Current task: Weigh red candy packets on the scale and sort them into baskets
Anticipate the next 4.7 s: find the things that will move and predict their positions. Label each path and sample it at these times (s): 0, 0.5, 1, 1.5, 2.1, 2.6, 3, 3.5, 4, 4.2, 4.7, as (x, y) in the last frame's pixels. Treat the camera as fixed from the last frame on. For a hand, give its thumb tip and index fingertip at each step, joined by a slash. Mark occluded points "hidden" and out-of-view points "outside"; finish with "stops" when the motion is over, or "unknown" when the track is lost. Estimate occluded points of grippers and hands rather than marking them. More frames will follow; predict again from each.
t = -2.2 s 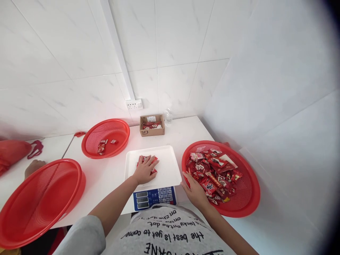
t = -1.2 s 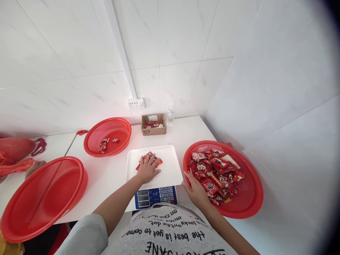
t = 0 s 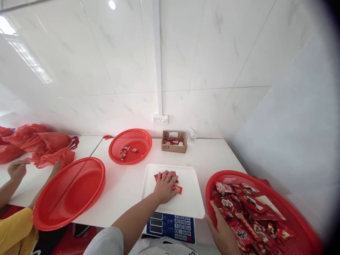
red plastic basket: (130, 147) (130, 147) (130, 147) (128, 147) (87, 151) stops
red plastic basket: (70, 193) (64, 191) (81, 200) (50, 198) (50, 198) (97, 172) (116, 155) (124, 156) stops
bunch of red candy packets: (161, 178) (163, 182) (163, 182) (163, 182) (163, 182) (163, 182) (163, 182) (165, 181) (167, 180) (156, 164) (131, 169)
left hand: (178, 191)/(177, 177) (106, 179)/(99, 175) (130, 196)/(130, 187) (124, 171)/(125, 161) (94, 169)/(91, 163) (98, 182)/(98, 180) (125, 175)/(124, 173) (168, 196)/(169, 176) (171, 185)/(170, 183) (157, 166)/(156, 166) (166, 176)/(166, 165)

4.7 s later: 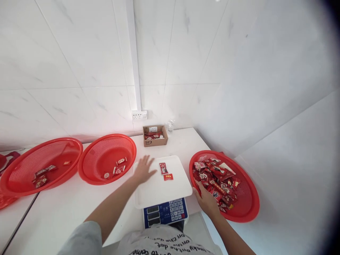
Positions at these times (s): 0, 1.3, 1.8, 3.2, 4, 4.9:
square red packet with yellow lettering: hidden hidden hidden (173, 177) (169, 179) (156, 180)
right hand: (195, 188)/(196, 181) (200, 186)/(200, 181) (205, 198)/(209, 182) (181, 173)/(180, 166) (211, 194)/(206, 187) (213, 193)/(208, 190)

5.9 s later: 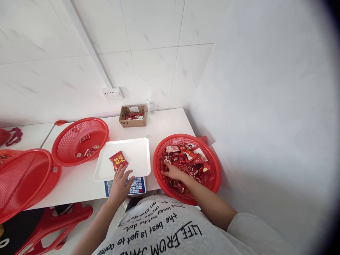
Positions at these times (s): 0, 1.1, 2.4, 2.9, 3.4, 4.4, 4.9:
left hand: (133, 176)/(132, 171) (116, 176)/(120, 167) (127, 173)/(132, 163) (124, 171)/(127, 164) (128, 171)/(130, 159) (132, 169)/(135, 156) (132, 167)/(138, 162)
right hand: (162, 172)/(162, 164) (144, 163)/(146, 154) (173, 163)/(173, 160) (134, 159)/(135, 155) (134, 162)/(132, 153) (153, 160)/(154, 152) (167, 182)/(170, 169)

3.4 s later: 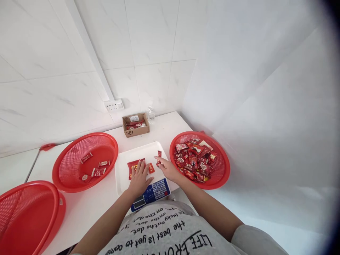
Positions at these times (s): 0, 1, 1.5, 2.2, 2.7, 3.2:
narrow red candy packet: (159, 157) (152, 161) (150, 157) (148, 157) (148, 157) (145, 155)
left hand: (152, 176)/(149, 164) (155, 174)/(154, 160) (154, 172)/(157, 166) (152, 172)/(153, 164) (150, 172)/(154, 163) (153, 170)/(152, 161)
right hand: (158, 164)/(153, 156) (174, 159)/(171, 152) (188, 177)/(186, 166) (189, 174)/(186, 166) stops

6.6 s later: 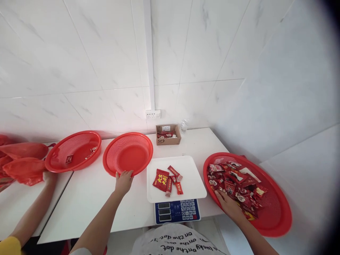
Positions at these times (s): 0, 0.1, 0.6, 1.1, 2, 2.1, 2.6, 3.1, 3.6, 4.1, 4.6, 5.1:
square red packet with yellow lettering: (161, 179) (161, 179) (162, 176) (161, 174) (129, 151) stops
slim red candy stick packet: (169, 186) (169, 186) (171, 184) (158, 172) (141, 156) stops
small orange-red candy packet: (179, 188) (179, 188) (179, 188) (179, 188) (179, 188) (179, 188) (179, 179) (161, 165) (145, 164) (130, 163) stops
narrow red candy packet: (175, 172) (175, 172) (175, 172) (175, 172) (177, 171) (178, 172) (182, 178) (164, 163) (150, 160) (137, 156) stops
left hand: (132, 176)/(133, 171) (137, 174)/(137, 168) (176, 193)/(174, 175) (168, 182)/(174, 175) (182, 177)/(178, 165) (189, 182)/(183, 169) (185, 183)/(180, 177) (165, 165)/(162, 166) (147, 159)/(141, 152) (172, 186)/(171, 178) (172, 190)/(171, 181) (174, 192)/(173, 184)

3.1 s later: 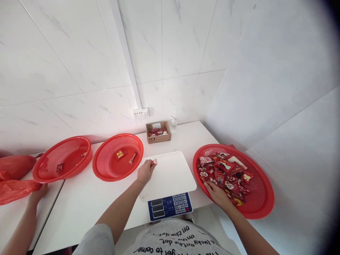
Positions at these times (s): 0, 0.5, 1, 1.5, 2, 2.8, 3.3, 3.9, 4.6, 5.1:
small orange-red candy packet: (151, 164) (136, 165) (120, 166) stops
narrow red candy packet: (155, 161) (141, 160) (127, 158) stops
dark red candy packet: hidden hidden hidden (180, 176) (180, 176) (180, 176) (180, 176) (180, 176) (168, 173) (162, 178)
handful of small red candies: hidden hidden hidden hidden hidden (228, 173) (179, 173) (179, 173) (172, 169) (165, 174)
left hand: (154, 164)/(153, 165) (136, 159)/(130, 154) (161, 183)/(160, 176) (162, 187)/(161, 179) (164, 190)/(163, 181) (162, 191)/(161, 183) (159, 195)/(159, 186) (163, 186)/(157, 172) (173, 174)/(170, 166) (162, 187)/(157, 176)
right hand: (206, 184)/(203, 183) (204, 183)/(203, 183) (206, 183)/(203, 178) (196, 173)/(194, 165) (214, 196)/(217, 185) (215, 167)/(212, 169) (184, 171)/(184, 164) (205, 173)/(202, 169) (206, 188)/(201, 180) (218, 184)/(215, 180)

